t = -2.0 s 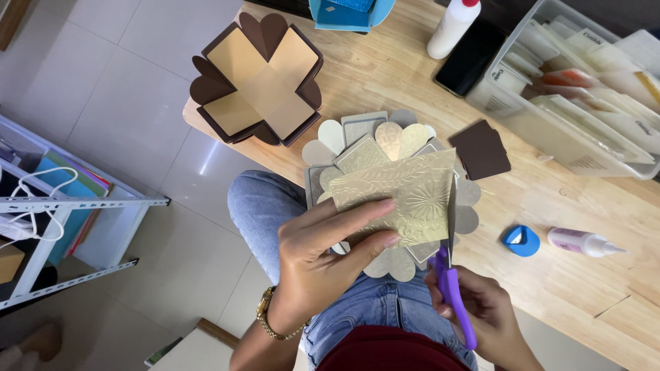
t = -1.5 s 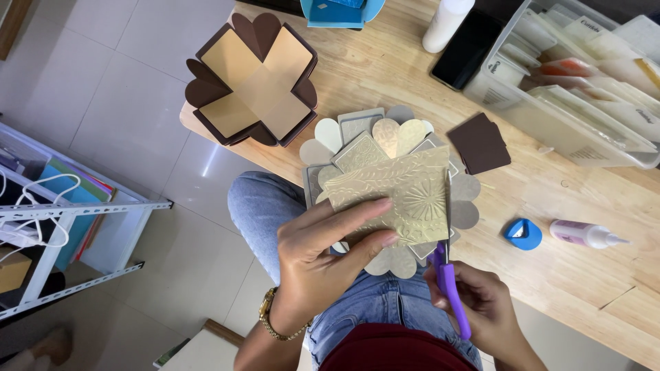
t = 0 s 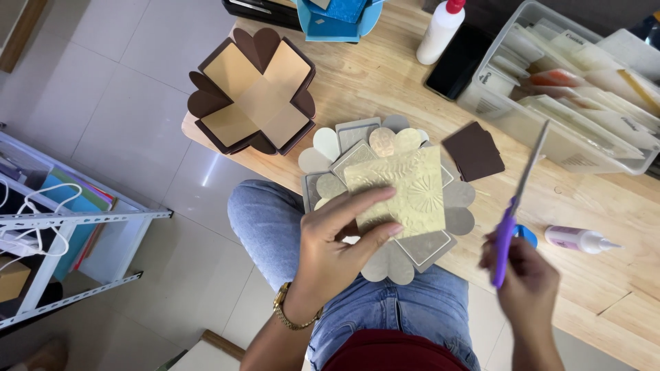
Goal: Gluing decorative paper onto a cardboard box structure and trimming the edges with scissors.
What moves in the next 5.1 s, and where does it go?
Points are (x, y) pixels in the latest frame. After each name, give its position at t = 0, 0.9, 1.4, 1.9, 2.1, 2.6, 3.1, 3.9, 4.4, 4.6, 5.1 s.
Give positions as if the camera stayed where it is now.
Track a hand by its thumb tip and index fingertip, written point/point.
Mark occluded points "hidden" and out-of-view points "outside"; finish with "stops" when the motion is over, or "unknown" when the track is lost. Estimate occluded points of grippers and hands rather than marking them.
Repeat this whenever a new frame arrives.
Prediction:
purple-handled scissors: (511, 214) (520, 203) stops
gold embossed paper square: (397, 194) (286, 222) (287, 217) (268, 212) (270, 223) (305, 219) (336, 188) (410, 203) (432, 222) (399, 210) (399, 213)
beige and gold explosion box layer: (412, 242) (379, 204) (475, 186) (408, 184) (388, 183) (374, 182) (401, 194) (396, 188) stops
glue bottle with purple label: (577, 239) (577, 239) (577, 239) (577, 239) (577, 239) (577, 239) (577, 239) (577, 239) (577, 239) (577, 239) (600, 223)
left hand: (399, 228)/(391, 192) (273, 217)/(270, 215) (274, 215)/(276, 212) (262, 229)/(259, 222) (257, 221)/(259, 222) (295, 208)/(299, 200) (324, 190)/(326, 181) (384, 232)/(384, 158) (396, 222)/(444, 177) (373, 199)/(408, 165) (360, 192)/(416, 167)
right hand: (488, 247)/(488, 237) (445, 177)/(459, 160) (561, 183)/(564, 181) unknown

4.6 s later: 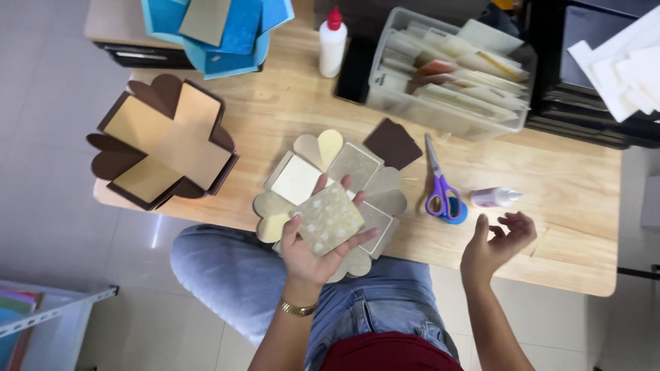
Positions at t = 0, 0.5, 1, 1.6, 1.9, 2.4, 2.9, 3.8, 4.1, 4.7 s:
gold embossed paper square: (327, 218) (322, 223) (317, 224) (391, 218) (400, 237) (392, 242) (390, 239) (382, 245) (383, 249) (371, 243)
glue bottle with purple label: (493, 197) (504, 180) (659, 168) (552, 211) (527, 235) (517, 227) (515, 224) (532, 202) (526, 202) (520, 241)
left hand: (299, 216)/(325, 175) (277, 214)/(328, 176) (275, 223)/(324, 175) (343, 224)/(406, 159) (364, 251)/(414, 170) (359, 260)/(408, 172) (358, 262)/(407, 170) (347, 269)/(400, 176) (345, 276)/(400, 180) (330, 269)/(384, 173)
right hand: (477, 216)/(509, 216) (492, 192)/(521, 183) (587, 167)/(583, 153) (613, 247)/(575, 175) (586, 275)/(569, 207) (580, 258)/(553, 205) (576, 254)/(559, 206) (593, 227)/(550, 193) (566, 210)/(577, 188) (568, 270)/(551, 229)

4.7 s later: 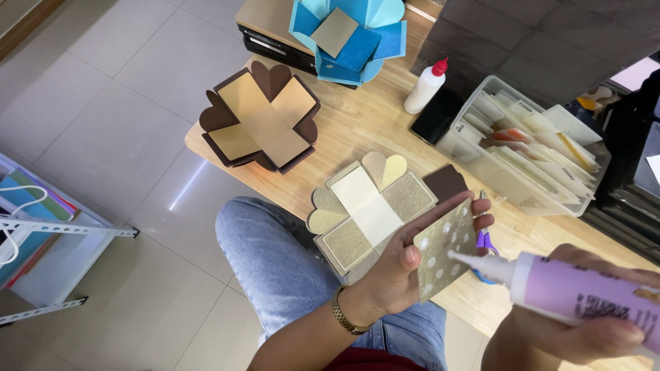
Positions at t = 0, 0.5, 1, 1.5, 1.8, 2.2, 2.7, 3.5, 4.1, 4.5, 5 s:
gold embossed paper square: (445, 248) (431, 235) (420, 229) (417, 233) (418, 243) (422, 240) (425, 248) (373, 252) (341, 238) (362, 229) (421, 252)
glue bottle with purple label: (580, 296) (553, 304) (530, 314) (558, 292) (564, 283) (547, 281) (513, 292) (649, 331) (549, 290) (565, 273) (555, 266)
left hand: (413, 252)/(467, 198) (400, 241)/(450, 185) (390, 237)/(432, 174) (380, 243)/(432, 177) (381, 251)/(437, 186) (390, 249)/(444, 189) (394, 251)/(443, 198) (321, 231)/(389, 203) (293, 229)/(354, 193) (320, 222)/(368, 186) (440, 274)/(425, 214)
right hand: (629, 327)/(611, 295) (576, 313)/(583, 301) (491, 278)/(503, 310) (586, 305)/(577, 286) (594, 303)/(598, 272) (571, 299)/(594, 274) (519, 319)/(568, 286) outside (526, 297)/(542, 265) (533, 277)/(539, 262) (440, 297)/(449, 202)

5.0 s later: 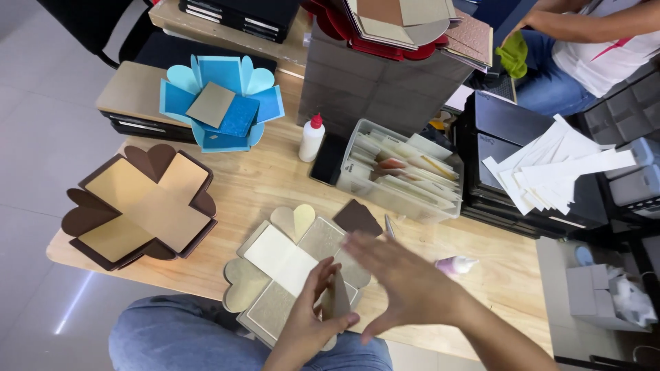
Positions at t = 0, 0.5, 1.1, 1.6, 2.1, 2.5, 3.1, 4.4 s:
gold embossed paper square: (336, 299) (333, 301) (327, 292) (337, 300) (346, 322) (379, 318) (409, 286) (384, 277)
beige and gold explosion box layer: (297, 274) (297, 274) (297, 274) (297, 274) (297, 274) (301, 275) (300, 276) (302, 287)
left hand: (357, 316)/(332, 259) (345, 317)/(325, 265) (330, 306)/(319, 258) (338, 336)/(335, 278) (348, 359)/(331, 275) (310, 309)/(282, 275) (341, 335)/(332, 285) (338, 306)/(334, 275)
right hand: (361, 340)/(345, 244) (336, 340)/(317, 282) (319, 309)/(306, 271) (332, 321)/(320, 278) (360, 350)/(345, 316) (392, 343)/(370, 307) (427, 298)/(400, 271) (398, 293)/(378, 266)

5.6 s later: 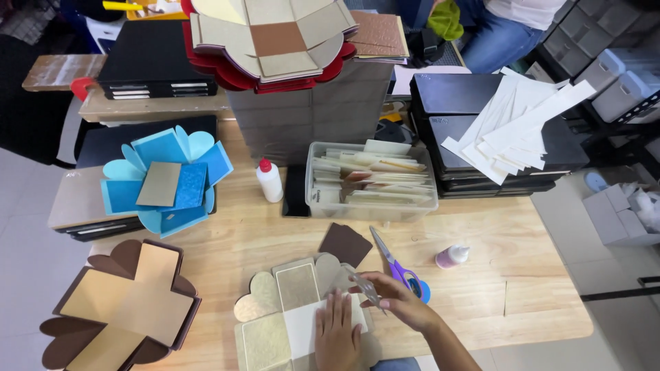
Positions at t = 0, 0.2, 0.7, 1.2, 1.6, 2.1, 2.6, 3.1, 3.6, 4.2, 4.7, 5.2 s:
gold embossed paper square: (363, 288) (352, 286) (362, 281) (365, 278) (374, 272) (373, 274) (375, 283) (347, 317) (347, 314) (349, 312) stops
left hand: (361, 321)/(348, 293) (362, 323)/(345, 298) (358, 327)/(346, 298) (271, 335)/(266, 321) (251, 343)/(268, 362) (272, 357)/(246, 330) (292, 332)/(290, 318) (316, 325)/(320, 309) (340, 329)/(332, 307) stops
right hand: (376, 301)/(357, 278) (368, 299)/(345, 278) (378, 290)/(354, 267) (383, 287)/(356, 264) (388, 279)/(365, 255) (394, 280)/(362, 252) (389, 301)/(366, 271) (360, 344)/(343, 310) (361, 336)/(343, 307) (367, 303)/(363, 282) (364, 300)/(366, 280) (365, 298)/(369, 284)

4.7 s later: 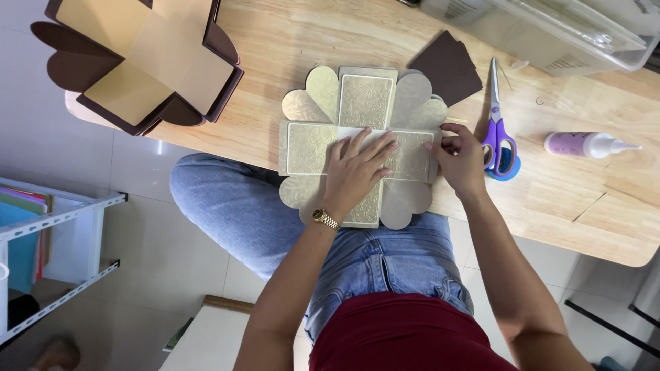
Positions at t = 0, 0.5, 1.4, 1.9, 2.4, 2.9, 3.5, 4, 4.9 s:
left hand: (392, 170)/(396, 144) (395, 173)/(396, 145) (392, 171)/(398, 144) (394, 172)/(399, 143) (395, 173)/(394, 131) (391, 171)/(396, 136) (388, 171)/(394, 132) (388, 171)/(397, 140) (419, 173)/(429, 137)
right hand: (428, 147)/(442, 126) (429, 144)/(440, 131) (426, 172)/(446, 132) (414, 172)/(420, 142) (409, 173)/(419, 139) (424, 155)/(453, 120) (407, 152)/(413, 116) (425, 186)/(426, 166) (424, 182)/(422, 174)

